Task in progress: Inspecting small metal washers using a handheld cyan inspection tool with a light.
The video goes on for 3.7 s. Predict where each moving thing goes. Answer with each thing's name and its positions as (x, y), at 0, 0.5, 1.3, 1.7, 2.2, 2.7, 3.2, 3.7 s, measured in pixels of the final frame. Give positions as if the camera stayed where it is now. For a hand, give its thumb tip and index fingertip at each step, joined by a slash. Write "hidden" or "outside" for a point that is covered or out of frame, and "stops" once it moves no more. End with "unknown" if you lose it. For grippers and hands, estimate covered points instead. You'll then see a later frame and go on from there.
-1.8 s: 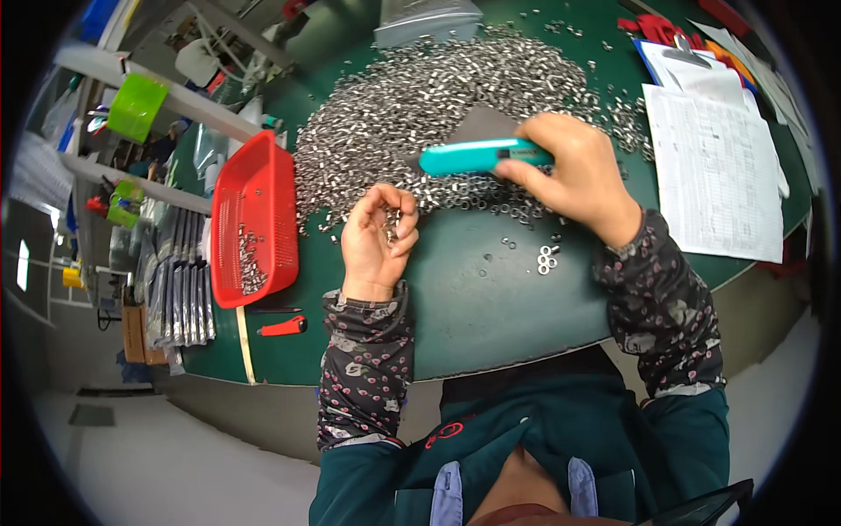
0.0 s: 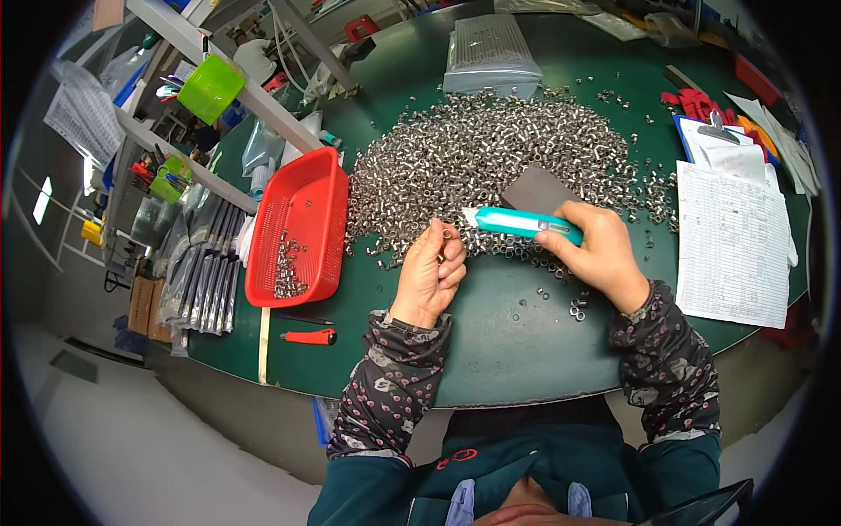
cyan utility knife: (523, 225) (517, 240) (516, 246) (516, 246) (523, 244) (527, 247) (526, 237) (518, 241)
small metal washer: (448, 233) (455, 231) (457, 239) (457, 244) (467, 253) (477, 260) (462, 235) (455, 229)
left hand: (432, 223)/(451, 229) (436, 222)/(451, 221) (438, 221)/(452, 235) (449, 225)/(454, 243) (460, 236)/(458, 254) (471, 247)/(466, 265) (441, 223)/(454, 226) (440, 224)/(451, 218)
right hand: (536, 246)/(555, 235) (534, 251)/(552, 240) (532, 257)/(555, 245) (536, 256)/(559, 242) (543, 254)/(565, 234) (552, 253)/(563, 232) (548, 249)/(568, 233) (532, 254)/(550, 246)

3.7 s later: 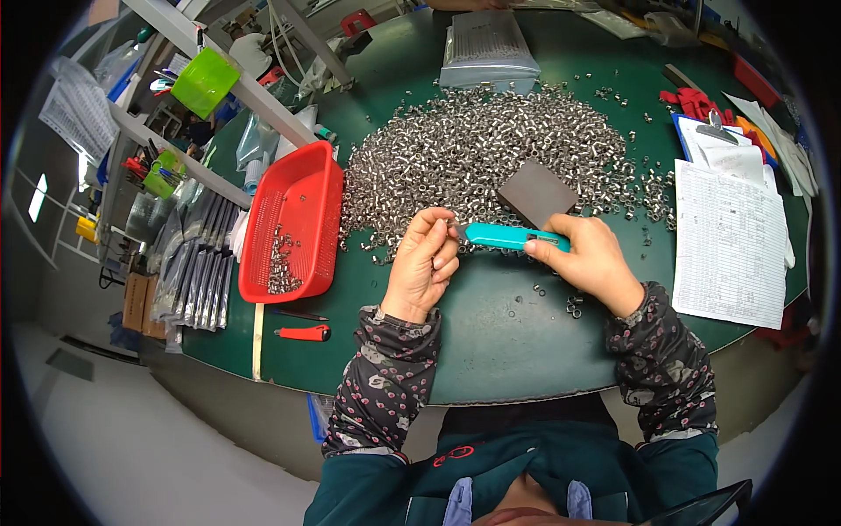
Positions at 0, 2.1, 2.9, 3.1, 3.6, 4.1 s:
cyan utility knife: (515, 238) (514, 237) (515, 236) (514, 242) (526, 217) (534, 193)
left hand: (436, 220)/(447, 213) (440, 220)/(453, 226) (434, 215)/(450, 236) (435, 216)/(451, 238) (434, 217)/(452, 238) (467, 270)/(455, 272)
right hand: (529, 250)/(547, 243) (530, 248)/(561, 239) (531, 246)/(554, 239) (528, 252)/(549, 243) (539, 233)/(565, 231) (547, 210)/(567, 209)

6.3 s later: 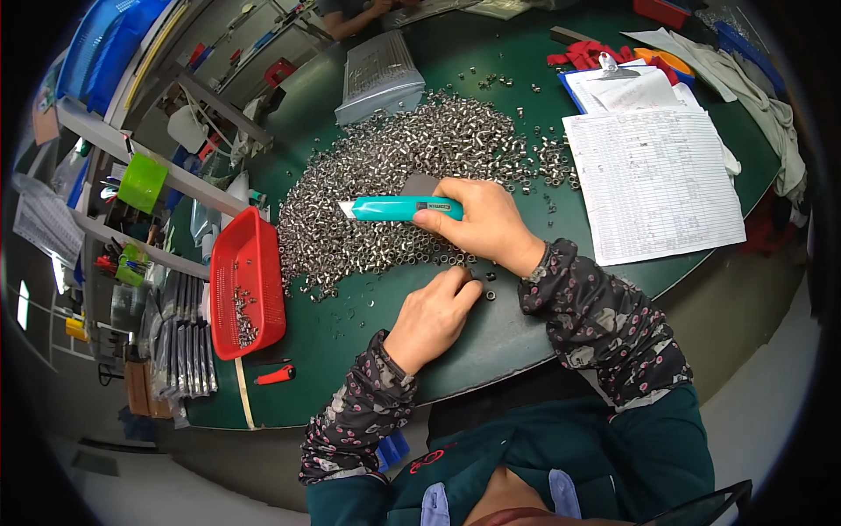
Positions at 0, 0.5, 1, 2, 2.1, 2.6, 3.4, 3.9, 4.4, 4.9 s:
cyan utility knife: (403, 209) (422, 209) (402, 250) (407, 254) (406, 253) (404, 251) (403, 250) (402, 255) (408, 259) (408, 259)
small metal washer: hidden (340, 255) (347, 255) (356, 258) stops
left hand: (464, 304)/(472, 291) (336, 258)/(341, 246) (338, 257)/(345, 248) (344, 258)/(356, 252) (345, 257)/(356, 251) (345, 257)/(357, 251) (345, 255)/(359, 257) (341, 254)/(357, 259) (341, 253)/(360, 262) (346, 251)/(362, 265)
right hand: (418, 220)/(442, 209) (438, 227)/(448, 206) (428, 257)/(419, 235) (432, 261)/(421, 239) (433, 260)/(421, 238) (434, 256)/(421, 234) (437, 254)/(421, 232) (433, 259)/(420, 236) (431, 266)/(422, 245) (434, 264)/(425, 243)

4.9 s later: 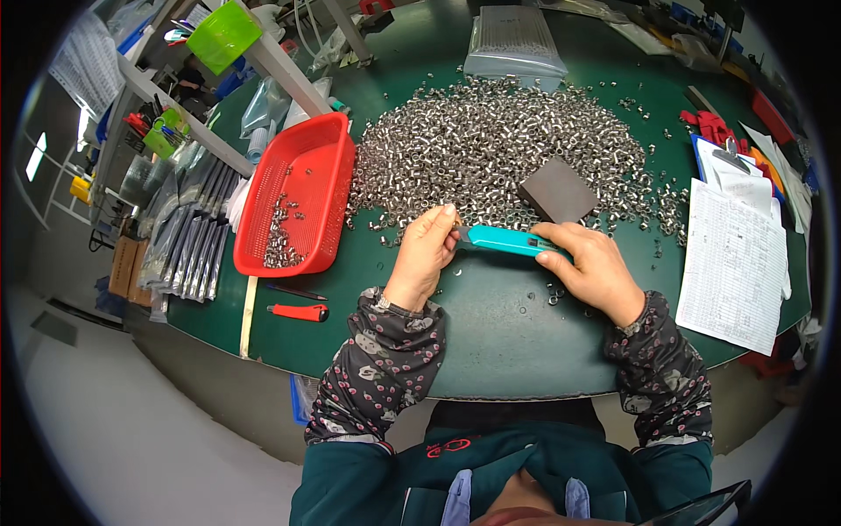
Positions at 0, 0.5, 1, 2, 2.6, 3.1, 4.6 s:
cyan utility knife: (515, 242) (515, 242) (518, 246) (528, 231) (515, 241) (514, 242) (520, 266)
small metal washer: (456, 222) (458, 227) (469, 240) (460, 219) (459, 218) (459, 220) (439, 209)
left hand: (446, 204)/(458, 226) (451, 213)/(456, 235) (464, 230)/(458, 251) (445, 210)/(459, 215) (446, 214)/(451, 210) (441, 215)/(450, 212) (422, 198)/(444, 211)
right hand: (542, 258)/(537, 233) (545, 257)/(539, 231) (554, 255)/(549, 227) (555, 248)/(558, 227) (538, 258)/(538, 245) (538, 257)/(538, 245) (553, 268)/(553, 247)

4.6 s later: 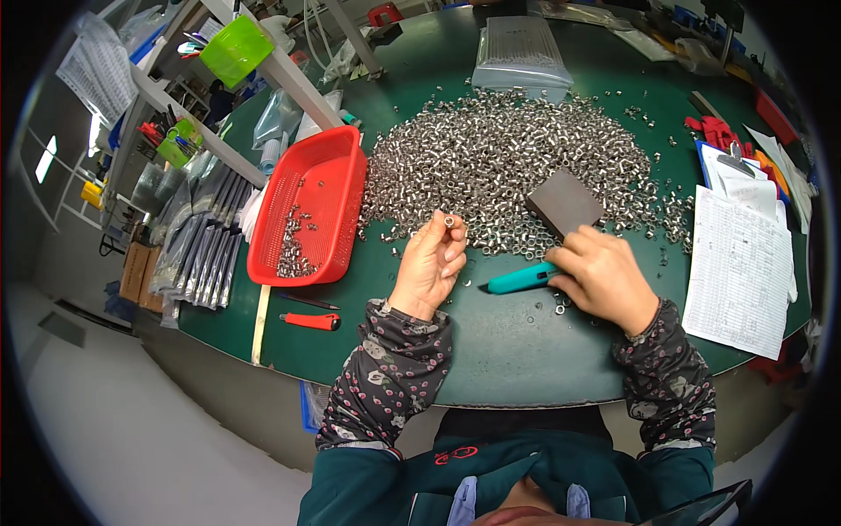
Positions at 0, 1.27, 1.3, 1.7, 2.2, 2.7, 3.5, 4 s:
cyan utility knife: (528, 276) (536, 242) (535, 241) (537, 242) (554, 211) (547, 219) (533, 233) (529, 243)
small metal washer: (560, 309) (560, 309) (560, 309) (560, 309) (560, 309) (507, 255) (460, 227) (465, 223)
left hand: (433, 210)/(455, 223) (436, 211)/(456, 215) (434, 212)/(455, 215) (434, 216)/(451, 220) (554, 321)/(551, 303) (499, 257)/(501, 251) (448, 222)/(463, 222) (453, 221)/(465, 213)
right hand: (561, 278)/(560, 257) (565, 257)/(570, 235) (565, 257)/(570, 235) (567, 256)/(573, 235) (571, 233)/(580, 214) (568, 243)/(575, 223) (557, 254)/(557, 238) (554, 259)/(556, 243)

